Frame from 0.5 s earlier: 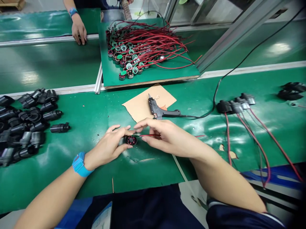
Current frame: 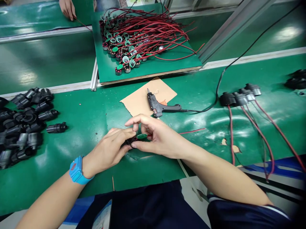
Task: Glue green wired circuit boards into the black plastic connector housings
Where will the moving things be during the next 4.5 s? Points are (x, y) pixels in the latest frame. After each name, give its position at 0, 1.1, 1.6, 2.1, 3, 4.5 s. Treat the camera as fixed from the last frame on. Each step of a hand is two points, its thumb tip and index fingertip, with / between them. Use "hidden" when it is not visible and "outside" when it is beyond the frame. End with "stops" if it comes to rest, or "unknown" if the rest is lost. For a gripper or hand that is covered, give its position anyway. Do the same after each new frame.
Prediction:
black hot glue gun: (158, 106) (159, 97) (161, 122) (155, 124) (155, 105) (156, 105)
black plastic connector housing: (129, 141) (105, 137) (100, 134) (102, 135) (103, 137) (121, 134)
green circuit board with coil and red wires: (141, 137) (118, 130) (113, 126) (113, 127) (116, 128) (125, 133)
left hand: (129, 144)/(136, 135) (122, 135)/(118, 125) (117, 131)/(112, 121) (118, 131)/(114, 122) (120, 133)/(115, 124) (126, 135)/(131, 126)
right hand: (134, 145)/(127, 127) (169, 103)/(161, 93) (159, 134)/(162, 133) (150, 138)/(160, 134) (161, 112)/(160, 99) (133, 139)/(127, 140)

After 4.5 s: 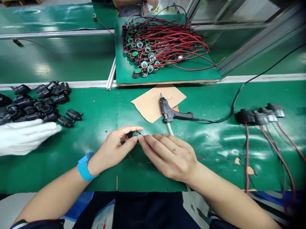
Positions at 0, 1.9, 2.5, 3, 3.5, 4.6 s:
black plastic connector housing: (133, 135) (247, 112) (243, 111) stops
black plastic connector housing: (66, 122) (86, 116) (111, 119) (110, 116) (131, 139) (143, 156)
green circuit board with coil and red wires: (137, 73) (137, 73) (137, 73) (136, 74) (215, 144) (154, 153)
left hand: (138, 137)/(143, 129) (92, 119)/(89, 112) (118, 124)/(111, 114) (114, 121)/(116, 110) (137, 145)/(140, 130) (147, 170)/(148, 154)
right hand: (146, 142)/(139, 142) (265, 113)/(271, 119) (166, 75)/(163, 73) (131, 79)/(132, 72) (209, 170)/(213, 137) (156, 160)/(140, 141)

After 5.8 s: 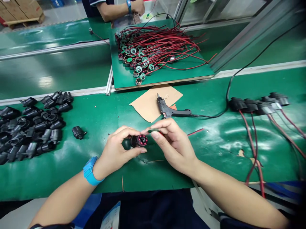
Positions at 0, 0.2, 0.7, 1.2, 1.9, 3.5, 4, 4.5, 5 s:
black plastic connector housing: (130, 143) (135, 144) (139, 144) (142, 149) (142, 149) (145, 143) (137, 140) (128, 136) (119, 138)
green circuit board with coil and red wires: (147, 135) (150, 140) (152, 141) (156, 141) (152, 142) (154, 139) (146, 135) (138, 130) (132, 130)
left hand: (147, 150)/(142, 136) (148, 152)/(145, 138) (147, 153)/(146, 140) (151, 162)/(151, 145) (148, 157)/(151, 142) (144, 146)/(152, 138) (144, 143)/(149, 137) (142, 140)/(136, 127) (132, 135)/(130, 128)
right hand: (151, 136)/(152, 131) (145, 141)/(150, 130) (151, 143)/(157, 130) (147, 144)/(147, 137) (156, 138)/(146, 133) (146, 146)/(141, 132) unknown

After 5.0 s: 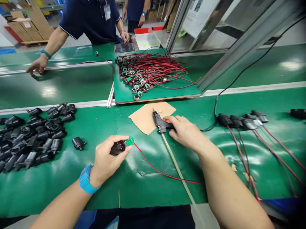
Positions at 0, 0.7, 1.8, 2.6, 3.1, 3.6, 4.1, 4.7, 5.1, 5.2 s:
black hot glue gun: (161, 123) (168, 142) (158, 152) (162, 123) stops
black plastic connector housing: (118, 148) (115, 144) (115, 145) (120, 151) (131, 150) (132, 148) (133, 149) (130, 146) (132, 146) (133, 146)
green circuit board with coil and red wires: (129, 141) (125, 138) (125, 139) (133, 144) (136, 146) (136, 147) (136, 148) (132, 147) (135, 147) (137, 149)
left hand: (129, 146)/(128, 139) (125, 143)/(124, 137) (126, 145)/(124, 137) (134, 151)/(129, 139) (138, 155)/(139, 141) (138, 154)/(141, 139) (137, 155)/(142, 138) (133, 148)/(138, 142) stops
right hand: (173, 128)/(165, 119) (165, 148)/(165, 150) (151, 153)/(160, 151) (138, 152)/(136, 149) (148, 146)/(142, 146) (150, 149)/(142, 148) (150, 152)/(141, 149) (145, 150)/(141, 144) (145, 151)/(141, 146) (146, 151)/(141, 148)

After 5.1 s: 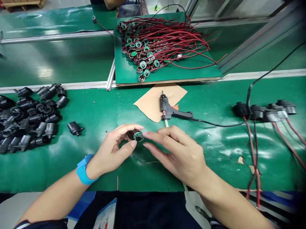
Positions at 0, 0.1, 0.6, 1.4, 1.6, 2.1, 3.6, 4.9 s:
black plastic connector housing: (134, 135) (135, 135) (133, 140) (135, 141) (134, 140) (131, 138) (142, 140) (262, 133)
green circuit board with coil and red wires: (138, 136) (139, 139) (138, 146) (136, 143) (136, 140) (134, 140) (143, 141) hidden
left hand: (138, 141)/(143, 128) (136, 139)/(143, 129) (131, 141)/(142, 139) (134, 141)/(147, 135) (138, 142)/(145, 134) (133, 141)/(141, 133) (126, 133)/(120, 145) unknown
right hand: (150, 142)/(145, 136) (151, 142)/(146, 138) (150, 147)/(142, 148) (148, 144)/(141, 143) (151, 146)/(140, 143) (147, 148)/(142, 146) (143, 145)/(144, 136) (252, 131)/(262, 127)

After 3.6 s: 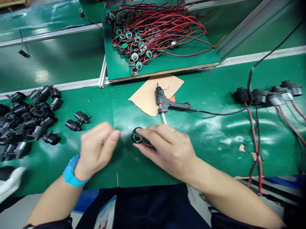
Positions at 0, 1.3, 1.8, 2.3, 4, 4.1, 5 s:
black plastic connector housing: (242, 96) (242, 96) (254, 81) hidden hidden hidden outside
black plastic connector housing: (137, 135) (261, 118) (249, 94) (300, 75) stops
black plastic connector housing: hidden hidden hidden hidden (110, 119) (121, 129) (131, 136)
right hand: (137, 140)/(138, 131) (252, 117)/(263, 111) (247, 93)/(278, 80) (259, 61)/(283, 39) unknown

